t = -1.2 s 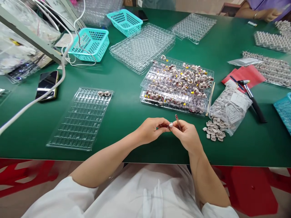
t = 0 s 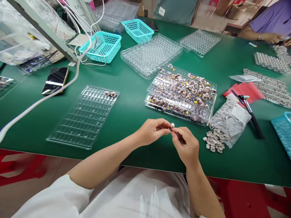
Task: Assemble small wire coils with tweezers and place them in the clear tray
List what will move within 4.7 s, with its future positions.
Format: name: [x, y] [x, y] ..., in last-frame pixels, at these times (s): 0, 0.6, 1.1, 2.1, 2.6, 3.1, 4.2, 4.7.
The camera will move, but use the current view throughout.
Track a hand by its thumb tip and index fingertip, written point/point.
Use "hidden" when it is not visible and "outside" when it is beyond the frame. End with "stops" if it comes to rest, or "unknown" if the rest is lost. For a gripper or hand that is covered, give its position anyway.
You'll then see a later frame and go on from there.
white curved shell with wire coil: [172, 126] [173, 128] [174, 130] [173, 131] [175, 128] [171, 130] [170, 131] [170, 132]

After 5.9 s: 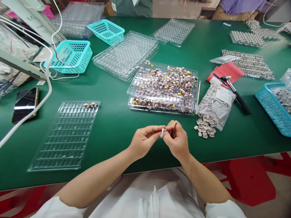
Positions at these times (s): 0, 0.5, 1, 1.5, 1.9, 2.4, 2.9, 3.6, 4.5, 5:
metal tweezers: [174, 130] [174, 129] [172, 130] [179, 129] [171, 129] [181, 135] [178, 136] [179, 137] [175, 127] [166, 137]
white curved shell with wire coil: [162, 133] [163, 133] [159, 130] [154, 125] [150, 122] [150, 124] [152, 126] [153, 127] [154, 129] [157, 134]
left hand: [164, 134]/[165, 129] [164, 135]/[166, 129] [161, 130]/[163, 126] [155, 124]/[157, 122] [150, 121]/[152, 119] [151, 124]/[152, 121] [152, 126]/[154, 121] [154, 127]/[155, 122] [156, 128]/[157, 127] [158, 134]/[159, 132]
right hand: [164, 132]/[169, 133] [164, 132]/[170, 133] [162, 131]/[164, 131] [187, 122]/[173, 125] [165, 128]/[164, 129] [171, 134]/[168, 129] [167, 134]/[164, 130] [167, 136]/[164, 133] [167, 127]/[162, 127] [159, 137]/[158, 141]

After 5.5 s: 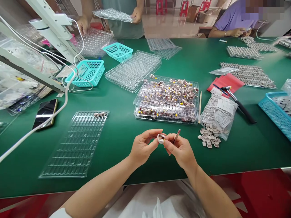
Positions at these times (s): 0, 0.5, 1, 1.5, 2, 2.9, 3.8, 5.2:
metal tweezers: [175, 139] [176, 140] [176, 138] [176, 137] [172, 141] [174, 138] [217, 146] [176, 136]
white curved shell with wire coil: [161, 139] [162, 141] [164, 141] [163, 142] [161, 144] [165, 140] [163, 139] [156, 133]
small white plastic cap: hidden hidden hidden hidden hidden hidden [209, 140] [164, 133]
left hand: [161, 140]/[162, 133] [162, 141]/[163, 135] [163, 143]/[164, 137] [163, 141]/[166, 138] [161, 144]/[161, 136] [163, 143]/[165, 137] [164, 140]/[164, 140] [156, 134]/[156, 132]
right hand: [164, 141]/[165, 144] [166, 140]/[166, 144] [166, 140]/[168, 143] [166, 141]/[167, 138] [164, 143]/[162, 142] [165, 141]/[166, 141] [210, 142]/[209, 140] [168, 137]/[165, 133]

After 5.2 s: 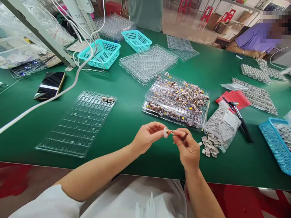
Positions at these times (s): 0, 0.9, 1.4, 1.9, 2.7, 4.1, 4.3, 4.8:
metal tweezers: [184, 139] [183, 140] [178, 147] [174, 146] [180, 145] [183, 140] stops
white curved shell with wire coil: [166, 132] [168, 135] [166, 132] [166, 131] [168, 133] [168, 136] stops
left hand: [167, 132]/[165, 130] [169, 135]/[168, 133] [168, 132]/[167, 129] [168, 131]/[166, 129] [169, 133]/[167, 131] [171, 136]/[169, 134] [171, 137]/[170, 134] [169, 138]/[171, 134]
right hand: [176, 138]/[174, 133] [174, 140]/[171, 137] [171, 143]/[169, 134] [171, 143]/[169, 134] [171, 142]/[172, 137] [175, 140]/[172, 137] stops

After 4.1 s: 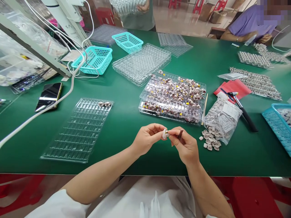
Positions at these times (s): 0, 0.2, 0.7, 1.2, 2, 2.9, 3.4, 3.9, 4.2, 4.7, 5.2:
metal tweezers: [180, 136] [181, 136] [181, 137] [181, 138] [182, 140] [180, 136] [179, 135] [180, 142] [176, 145] [175, 146] [178, 140]
white curved shell with wire coil: [165, 134] [166, 134] [166, 135] [166, 135] [166, 135] [170, 135] [169, 137] [166, 137] [165, 140] [164, 141] [173, 142]
left hand: [167, 133]/[166, 131] [167, 134]/[166, 131] [165, 135]/[168, 131] [166, 136]/[169, 131] [165, 136]/[169, 132] [166, 137]/[172, 132] [167, 137]/[170, 134] [167, 135]/[168, 133] [167, 136]/[164, 132] [166, 137]/[165, 133] [170, 152]/[173, 128]
right hand: [172, 137]/[169, 134] [172, 137]/[169, 134] [171, 137]/[169, 134] [171, 137]/[169, 134] [171, 138]/[169, 134] [171, 136]/[168, 133] [170, 137]/[167, 134] [170, 138]/[168, 133] [169, 141]/[164, 132] [168, 142]/[163, 135] [169, 143]/[164, 137]

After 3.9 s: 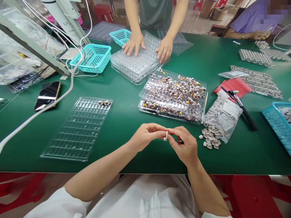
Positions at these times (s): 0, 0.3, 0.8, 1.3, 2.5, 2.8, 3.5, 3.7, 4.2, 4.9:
metal tweezers: [180, 141] [175, 144] [175, 145] [177, 139] [174, 138] [174, 138] [174, 145] [173, 145] [173, 144] [174, 142]
white curved shell with wire coil: [166, 136] [164, 139] [164, 140] [171, 141] [165, 135] [167, 132] [166, 137] [166, 137] [165, 137] [166, 141]
left hand: [167, 134]/[168, 132] [166, 135]/[164, 131] [166, 136]/[164, 131] [170, 151]/[172, 127] [170, 144]/[172, 129] [166, 133]/[166, 132] [169, 144]/[173, 128] [170, 145]/[174, 132] [170, 144]/[174, 135] [166, 141]/[166, 134]
right hand: [170, 137]/[168, 131] [169, 140]/[163, 131] [168, 141]/[162, 134] [169, 142]/[163, 136] [169, 135]/[165, 135] [170, 135]/[168, 126] [168, 140]/[165, 132] [167, 141]/[165, 135] [168, 142]/[166, 136] [169, 140]/[166, 130]

